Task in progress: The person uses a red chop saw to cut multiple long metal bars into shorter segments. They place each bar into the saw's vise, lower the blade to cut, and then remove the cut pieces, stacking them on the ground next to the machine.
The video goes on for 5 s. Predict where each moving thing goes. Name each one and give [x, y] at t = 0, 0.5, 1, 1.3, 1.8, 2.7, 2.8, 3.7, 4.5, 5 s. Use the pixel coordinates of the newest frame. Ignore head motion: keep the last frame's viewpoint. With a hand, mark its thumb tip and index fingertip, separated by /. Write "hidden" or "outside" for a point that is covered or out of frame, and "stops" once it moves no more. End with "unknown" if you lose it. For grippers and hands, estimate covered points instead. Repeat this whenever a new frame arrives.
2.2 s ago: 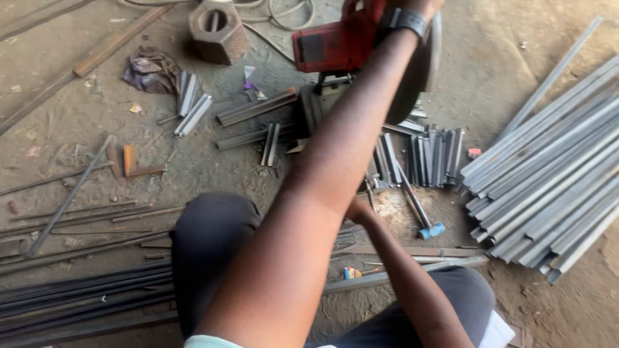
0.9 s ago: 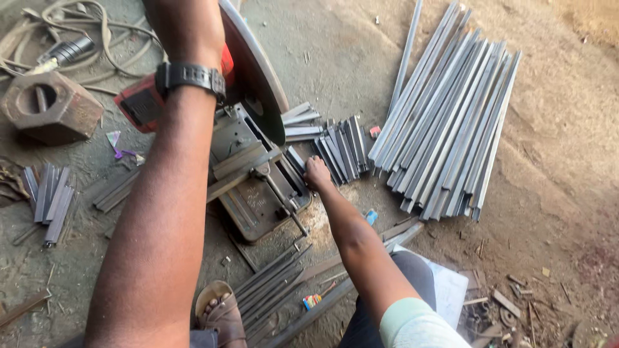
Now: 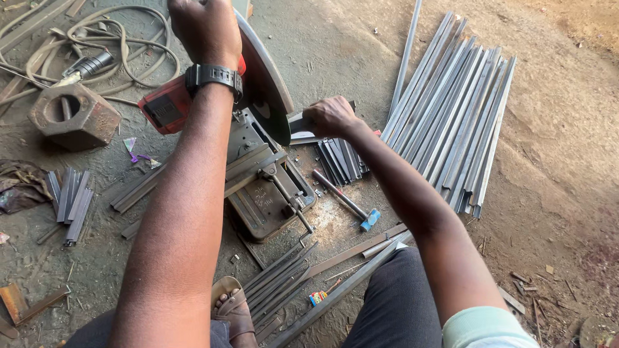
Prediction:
red chop saw: [232, 97] [228, 100] [230, 102] [230, 104] [223, 90] [222, 99] [221, 100] [240, 108] stops
short steel channel piece: [319, 117] [314, 120] [317, 150] [314, 174] [316, 183] [294, 165] [294, 165] [298, 170] stops
left hand: outside outside/[211, 2] outside/[222, 18] outside/[208, 14] [311, 182]/[307, 177] [299, 171]/[293, 169] [299, 172]/[295, 170] [302, 178]/[296, 175] stops
right hand: [307, 123]/[313, 121] [306, 125]/[314, 126] [318, 147]/[315, 141] [316, 167]/[309, 162] [320, 176]/[319, 169] [233, 80]/[245, 49] [236, 85]/[245, 58] [241, 89]/[246, 79] [245, 97]/[250, 94] [246, 103]/[250, 99]

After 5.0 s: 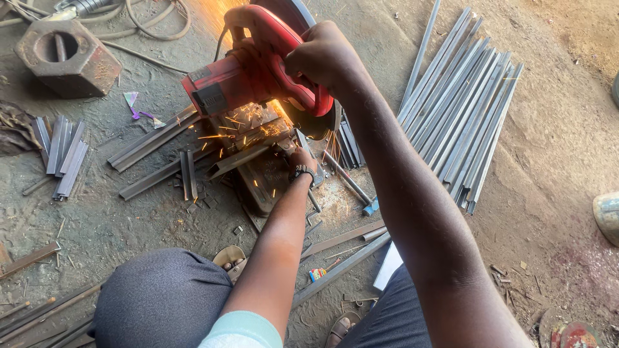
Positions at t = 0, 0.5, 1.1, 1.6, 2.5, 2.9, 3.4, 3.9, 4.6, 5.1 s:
red chop saw: [266, 81] [266, 81] [267, 82] [258, 69] [244, 61] stops
short steel channel piece: [306, 149] [305, 149] [305, 149] [302, 146] [335, 165] [312, 178] [325, 183] [320, 178] [331, 182] [320, 167]
left hand: [310, 158]/[303, 156] [310, 159]/[301, 154] [309, 158]/[300, 153] [309, 157]/[301, 153] [314, 191]/[311, 185] [288, 179]/[283, 178] [292, 183]/[286, 182] [297, 183]/[293, 183] [328, 179]/[328, 181] [319, 173]/[322, 170]
right hand: [295, 72]/[298, 68] [295, 73]/[295, 73] [298, 77]/[295, 75] [289, 45]/[296, 36] [332, 179]/[332, 165] [322, 178]/[316, 168] [328, 182]/[327, 172] [326, 182]/[325, 173] [332, 183]/[332, 182] [325, 183]/[326, 172]

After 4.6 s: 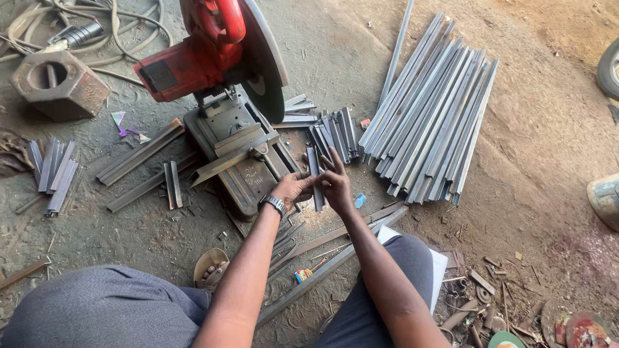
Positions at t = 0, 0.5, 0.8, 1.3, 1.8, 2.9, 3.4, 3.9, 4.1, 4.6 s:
red chop saw: [218, 68] [218, 68] [218, 68] [218, 68] [210, 71] [206, 62] stops
short steel channel piece: [315, 179] [306, 167] [304, 158] [291, 150] [291, 153] [293, 149] [293, 141] [284, 145] stops
left hand: [313, 177]/[314, 179] [305, 173]/[310, 170] [310, 167]/[298, 166] [292, 154]/[287, 151] [292, 159]/[291, 156] [290, 163]/[284, 157] [274, 172]/[271, 169] [300, 147]/[299, 155] [297, 147]/[292, 157] [299, 152]/[290, 159]
right hand: [316, 179]/[315, 178] [311, 180]/[313, 170] [309, 184]/[312, 165] [310, 109]/[321, 76] [210, 13]/[221, 2] [311, 146]/[313, 146] [299, 153]/[306, 149] [292, 168]/[302, 157] [287, 167]/[295, 149] [290, 165]/[295, 155]

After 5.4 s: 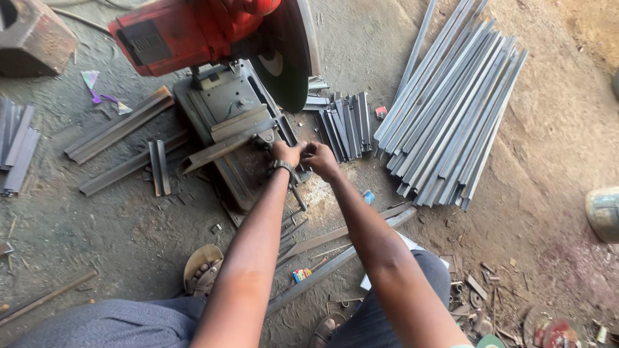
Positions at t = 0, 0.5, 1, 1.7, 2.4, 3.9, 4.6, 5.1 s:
red chop saw: [218, 41] [218, 41] [220, 49] [224, 61] [230, 74] [230, 79] [231, 81] [225, 58]
short steel channel piece: [290, 137] [293, 139] [293, 143] [294, 144] [294, 144] [293, 139] [293, 138] [304, 145]
right hand: [300, 160]/[301, 153] [348, 118]/[344, 110] unknown

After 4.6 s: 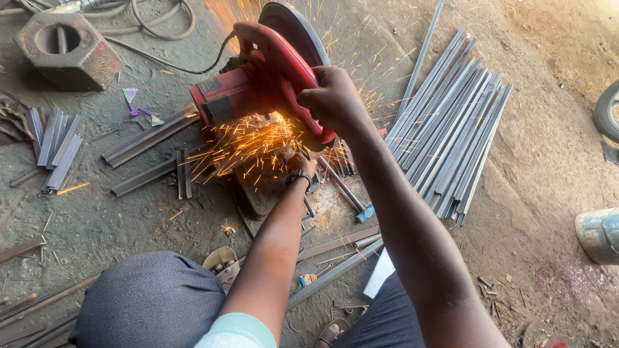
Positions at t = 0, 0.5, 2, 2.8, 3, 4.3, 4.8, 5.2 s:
red chop saw: [269, 95] [274, 76] [270, 82] stops
short steel channel piece: [304, 153] [313, 158] [310, 175] [308, 140] [305, 137] [295, 167] [175, 160] [52, 154]
left hand: [314, 162]/[304, 161] [321, 163]/[311, 159] [287, 167]/[284, 162] [388, 11]/[384, 4] [344, 104]/[351, 72] [226, 62]/[229, 15] [355, 156]/[356, 144] [434, 225]/[436, 220]
right hand: [304, 98]/[296, 86] [300, 9]/[311, 7] [323, 188]/[325, 178] [312, 161]/[318, 142] [311, 158]/[316, 139] [297, 185]/[295, 163] [201, 200]/[204, 186] [139, 220]/[129, 196]

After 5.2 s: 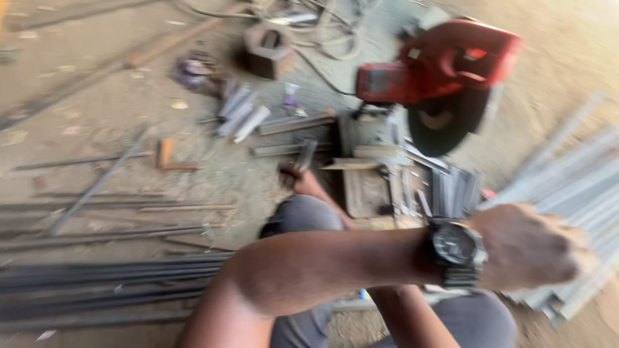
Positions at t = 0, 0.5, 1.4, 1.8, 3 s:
red chop saw: [430, 87] [430, 87] [430, 87] [430, 87] [455, 112]
short steel channel piece: hidden [532, 177] [600, 192] outside outside
left hand: [553, 269]/[557, 266] [451, 153]/[455, 128] [464, 160]/[463, 134] [490, 126]/[485, 75] [527, 43]/[495, 39]
right hand: [287, 172]/[289, 154] [425, 224]/[426, 220] [480, 212]/[477, 215] [531, 206]/[541, 200] [457, 192]/[464, 192]

